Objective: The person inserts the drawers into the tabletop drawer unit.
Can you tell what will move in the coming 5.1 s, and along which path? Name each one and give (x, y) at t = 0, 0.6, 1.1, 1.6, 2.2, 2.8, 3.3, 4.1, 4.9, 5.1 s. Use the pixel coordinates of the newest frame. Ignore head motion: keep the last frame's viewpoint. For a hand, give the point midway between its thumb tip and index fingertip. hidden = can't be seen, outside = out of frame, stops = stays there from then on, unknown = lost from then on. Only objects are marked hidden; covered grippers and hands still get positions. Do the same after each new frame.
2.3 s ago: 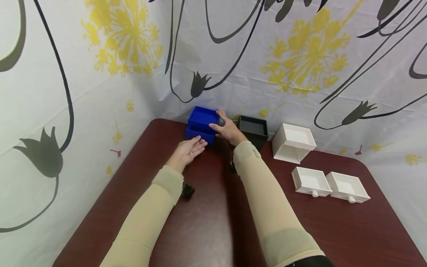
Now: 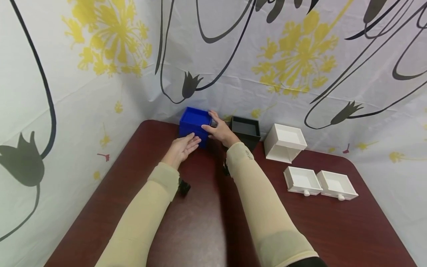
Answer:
left hand: (198, 134) (198, 134) (198, 134) (196, 134) (196, 134) (196, 134) (196, 135) (195, 139) (272, 128) (291, 125)
right hand: (208, 118) (209, 118) (209, 118) (209, 118) (210, 118) (234, 111) (304, 121) (307, 135) stops

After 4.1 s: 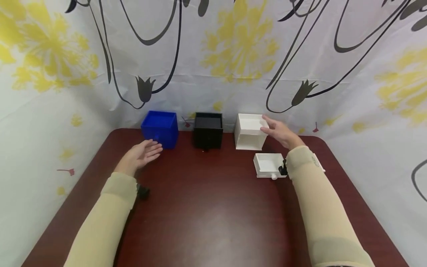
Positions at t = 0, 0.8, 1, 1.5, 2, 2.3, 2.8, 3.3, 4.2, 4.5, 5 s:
white drawer with knob: (269, 165) (269, 165) (269, 165) (269, 165) (269, 165) (269, 165) (269, 165) (269, 165) (272, 165) (266, 162) (258, 156)
left hand: (159, 140) (222, 119) (242, 114) (253, 121) (253, 123) unknown

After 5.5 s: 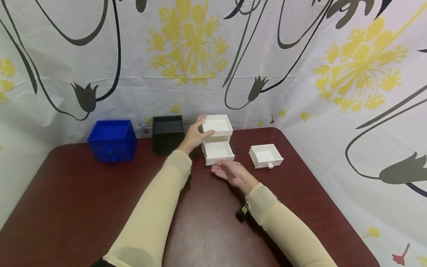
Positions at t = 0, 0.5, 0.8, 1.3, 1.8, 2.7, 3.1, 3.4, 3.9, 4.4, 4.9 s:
right hand: (221, 162) (220, 160) (219, 160) (219, 159) (219, 157) (219, 155) (219, 155) stops

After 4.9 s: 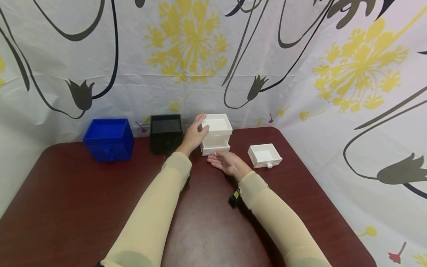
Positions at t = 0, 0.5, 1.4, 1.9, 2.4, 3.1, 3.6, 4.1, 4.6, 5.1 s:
white drawer with knob: (265, 156) (265, 156) (265, 156) (265, 156) (265, 156) (264, 155) (260, 154) (243, 151) (225, 151) (220, 150)
right hand: (218, 152) (218, 150) (216, 147) (229, 153) (260, 173) (270, 165) (263, 163) (247, 161) (230, 161) (224, 159)

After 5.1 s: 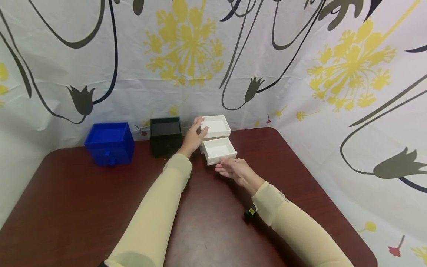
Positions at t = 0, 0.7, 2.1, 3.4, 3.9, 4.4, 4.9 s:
white drawer with knob: (219, 151) (220, 148) (218, 146) (218, 144) stops
right hand: (223, 160) (222, 158) (219, 155) (219, 152) (219, 151) stops

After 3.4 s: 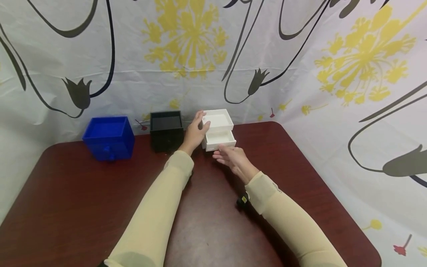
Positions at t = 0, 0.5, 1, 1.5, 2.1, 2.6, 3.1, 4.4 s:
right hand: (221, 148) (221, 147) (221, 145) (221, 144) (221, 142) (220, 141) (220, 139) (219, 137)

